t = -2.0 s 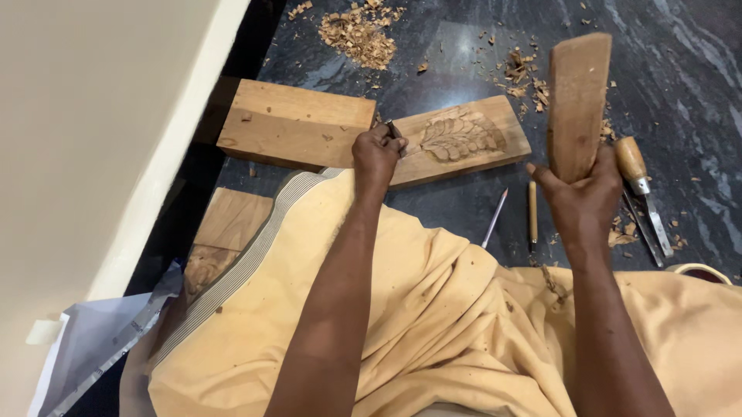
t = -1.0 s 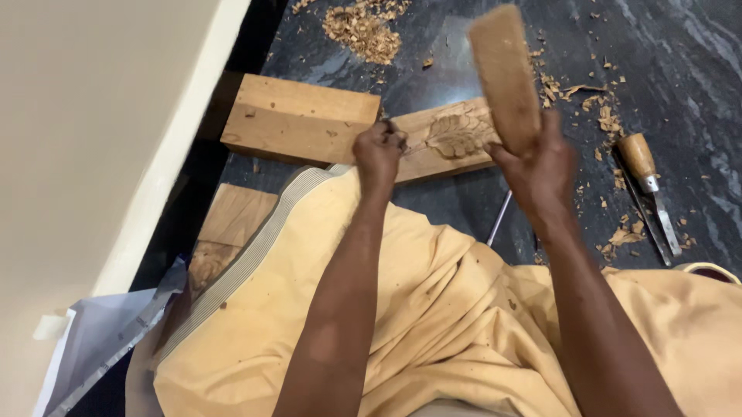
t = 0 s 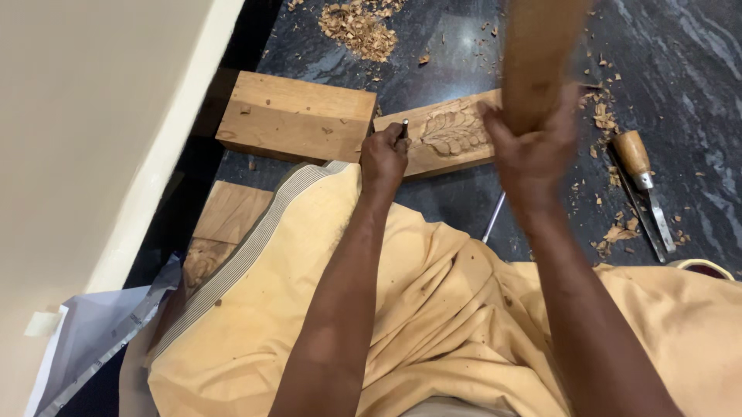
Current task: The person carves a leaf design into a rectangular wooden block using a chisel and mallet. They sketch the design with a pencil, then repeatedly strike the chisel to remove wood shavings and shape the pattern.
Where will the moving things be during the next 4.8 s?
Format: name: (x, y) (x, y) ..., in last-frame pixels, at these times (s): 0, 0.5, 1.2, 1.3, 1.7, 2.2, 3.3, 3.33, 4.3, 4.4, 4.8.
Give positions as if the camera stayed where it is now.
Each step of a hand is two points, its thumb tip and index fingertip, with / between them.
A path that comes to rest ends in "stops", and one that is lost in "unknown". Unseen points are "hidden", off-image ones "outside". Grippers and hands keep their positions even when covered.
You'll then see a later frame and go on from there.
wooden mallet: (539, 56) (547, 130) (557, 121) (554, 115) (419, 129) (549, 138) (706, 139) (710, 141) (699, 141) (696, 142) (655, 147)
small metal chisel: (403, 130) (369, 130) (387, 138) (391, 137) (390, 146) (375, 146) hidden hidden (464, 199) stops
thin wooden-handled chisel: (541, 221) (541, 221) (541, 221) (541, 221) (541, 221) (541, 221) (541, 221) (541, 221) (408, 126) (373, 131) (374, 135)
left hand: (404, 138)/(404, 132) (383, 136)/(381, 133) (398, 147)/(393, 147) (397, 146)/(394, 144) (397, 148)/(394, 139) (387, 150)/(385, 153) (479, 197)/(477, 198) (479, 197)/(477, 197) (420, 142)/(422, 140) (390, 141)/(392, 137) (388, 137)/(388, 137)
right hand: (485, 111)/(531, 86) (521, 188)/(558, 173) (523, 183)/(565, 164) (518, 181)/(563, 162) (460, 147)/(469, 131) (517, 193)/(557, 175) (650, 197)/(701, 190) (652, 197)/(704, 189) (638, 196)/(675, 187) (632, 195)/(670, 190) (608, 203)/(650, 198)

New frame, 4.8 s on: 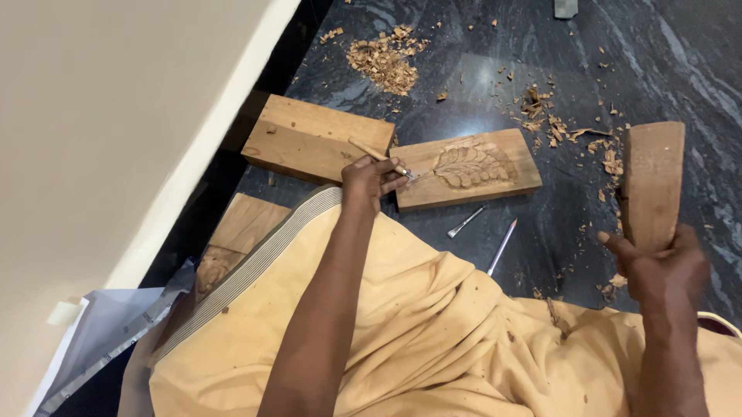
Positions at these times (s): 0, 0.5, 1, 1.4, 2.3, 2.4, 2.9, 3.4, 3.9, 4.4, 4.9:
wooden mallet: (653, 186) (648, 189) (636, 187) (622, 189) (434, 143) (444, 122) (537, 120) (560, 111) (422, 143) (525, 152) (549, 154)
thin wooden-handled chisel: (380, 158) (376, 155) (385, 158) (385, 159) (405, 166) (406, 168) (397, 161) (393, 163) (400, 167) (378, 159) (387, 161)
left hand: (394, 160)/(394, 160) (394, 165)/(392, 162) (398, 168)/(399, 170) (397, 170)/(400, 170) (408, 177)/(407, 172) (409, 176)/(406, 169) (405, 174)/(401, 166) (403, 177)/(397, 167) (406, 178)/(401, 173) (393, 165)/(391, 169) (401, 171)/(399, 176)
right hand: (606, 238)/(647, 236) (601, 239)/(643, 233) (593, 240)/(634, 231) (583, 243)/(621, 231) (476, 159)/(484, 146) (474, 169)/(489, 146) (500, 175)/(552, 149) (507, 162)/(564, 141) (466, 156)/(473, 138) (500, 218)/(539, 194) (518, 217)/(559, 198)

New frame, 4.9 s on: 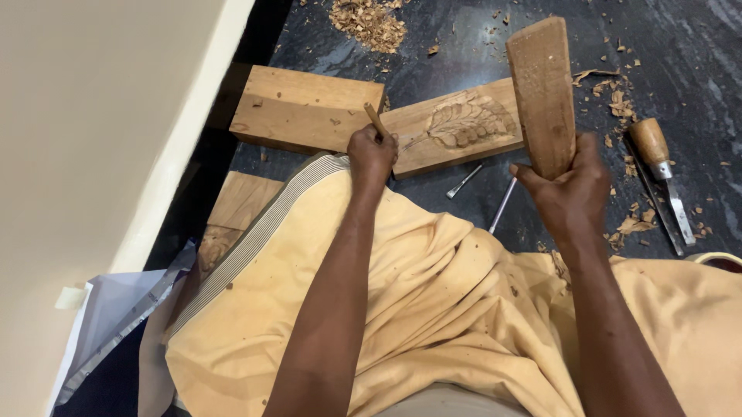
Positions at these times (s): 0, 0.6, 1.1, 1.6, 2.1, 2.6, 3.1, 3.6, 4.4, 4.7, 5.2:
wooden mallet: (543, 98) (535, 99) (527, 89) (440, 62) (527, 120) (521, 112) (500, 53) (418, 26) (478, 21) (439, 16) (473, 24)
thin wooden-handled chisel: (377, 123) (382, 121) (388, 121) (398, 135) (375, 127) (382, 123) (380, 118) (382, 121) (376, 118) (382, 115) (403, 119)
right hand: (513, 168)/(554, 144) (510, 168)/(551, 145) (501, 162)/(546, 138) (461, 127)/(483, 92) (510, 184)/(548, 162) (506, 179)/(547, 153) (477, 127)/(525, 93) (440, 88)/(459, 49) (462, 83)/(507, 21) (432, 68)/(455, 8) (459, 86)/(499, 44)

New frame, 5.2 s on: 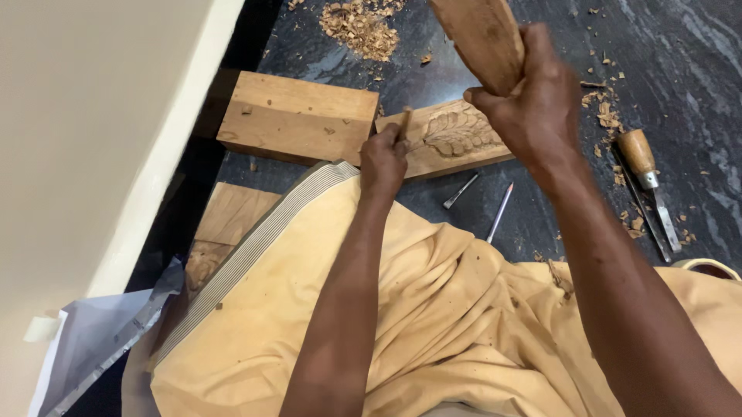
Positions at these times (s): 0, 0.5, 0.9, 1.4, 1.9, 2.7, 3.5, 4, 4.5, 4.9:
wooden mallet: (481, 32) (534, 48) (523, 49) (414, 90) (537, 108) (575, 181) (609, 155) stops
thin wooden-handled chisel: (403, 126) (380, 124) (383, 123) (395, 126) (373, 115) (376, 91) (432, 104) (497, 173) (462, 91) (467, 92)
wooden block with carved leaf: (452, 136) (452, 136) (452, 136) (452, 136) (452, 136) (452, 136) (485, 125) (473, 130) (500, 143) (492, 143)
pencil: (500, 213) (500, 213) (500, 213) (500, 213) (500, 213) (500, 213) (536, 253) (561, 234) stops
left hand: (405, 140)/(401, 135) (396, 139)/(394, 135) (396, 139)/(395, 135) (404, 139)/(400, 131) (398, 120)/(397, 115) (394, 96)/(393, 90) (413, 118)/(420, 116) (480, 201)/(480, 196) (457, 103)/(459, 94) (444, 98)/(447, 105)
right hand: (467, 96)/(509, 55) (503, 111)/(553, 69) (496, 113)/(545, 72) (468, 89)/(466, 70) (511, 172)/(552, 141) (540, 199)/(543, 204) (518, 207)/(538, 196) (499, 134)/(502, 110) (507, 199)/(553, 160) (537, 190)/(549, 156)

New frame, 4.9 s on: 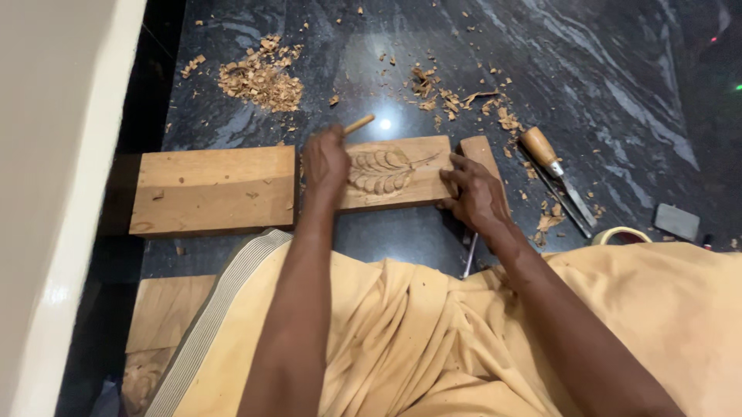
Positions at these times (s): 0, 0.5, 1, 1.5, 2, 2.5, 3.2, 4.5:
wooden mallet: (483, 171) (483, 171) (484, 184) (488, 184) (510, 154) (526, 146) (525, 143) (578, 75)
thin wooden-handled chisel: (355, 126) (340, 129) (393, 124) (398, 129) stops
wooden block with carved leaf: (388, 173) (374, 186) (376, 180) stops
left hand: (334, 136)/(340, 141) (338, 145)/(338, 140) (408, 140)/(407, 137) (408, 147)/(406, 144) stops
right hand: (443, 204)/(444, 171) (445, 200)/(441, 158) (491, 230)/(505, 199) (497, 219)/(500, 209) (514, 197)/(517, 179) (516, 186)/(523, 176) (515, 184)/(527, 172) (548, 134)/(580, 109)

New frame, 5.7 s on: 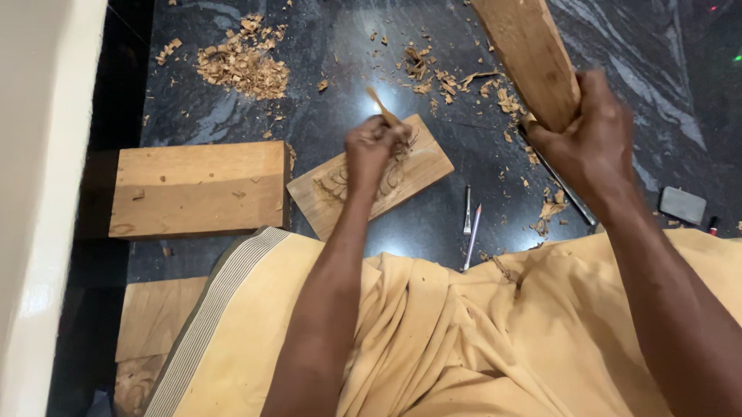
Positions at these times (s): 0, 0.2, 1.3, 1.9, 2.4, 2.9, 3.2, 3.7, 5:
wooden mallet: (531, 52) (541, 55) (539, 30) (570, 43) (500, 43) (552, 68) (566, 83) (565, 86) (569, 108)
thin wooden-handled chisel: (385, 114) (385, 115) (377, 114) (393, 113) (411, 117) (417, 120) (387, 109) (396, 113) (388, 108)
left hand: (399, 129)/(405, 124) (399, 130)/(403, 125) (395, 127)/(399, 122) (406, 130)/(409, 122) (417, 136)/(419, 129) (417, 135)/(420, 127) (402, 121)/(404, 117) (410, 128)/(411, 122) (404, 122)/(405, 114)
right hand: (527, 123)/(568, 86) (529, 122)/(570, 97) (528, 95)/(565, 57) (547, 105)/(590, 69) (502, 95)/(517, 62) (543, 139)/(588, 104) (553, 157)/(595, 130) (552, 163)/(592, 137) (549, 177)/(587, 151)

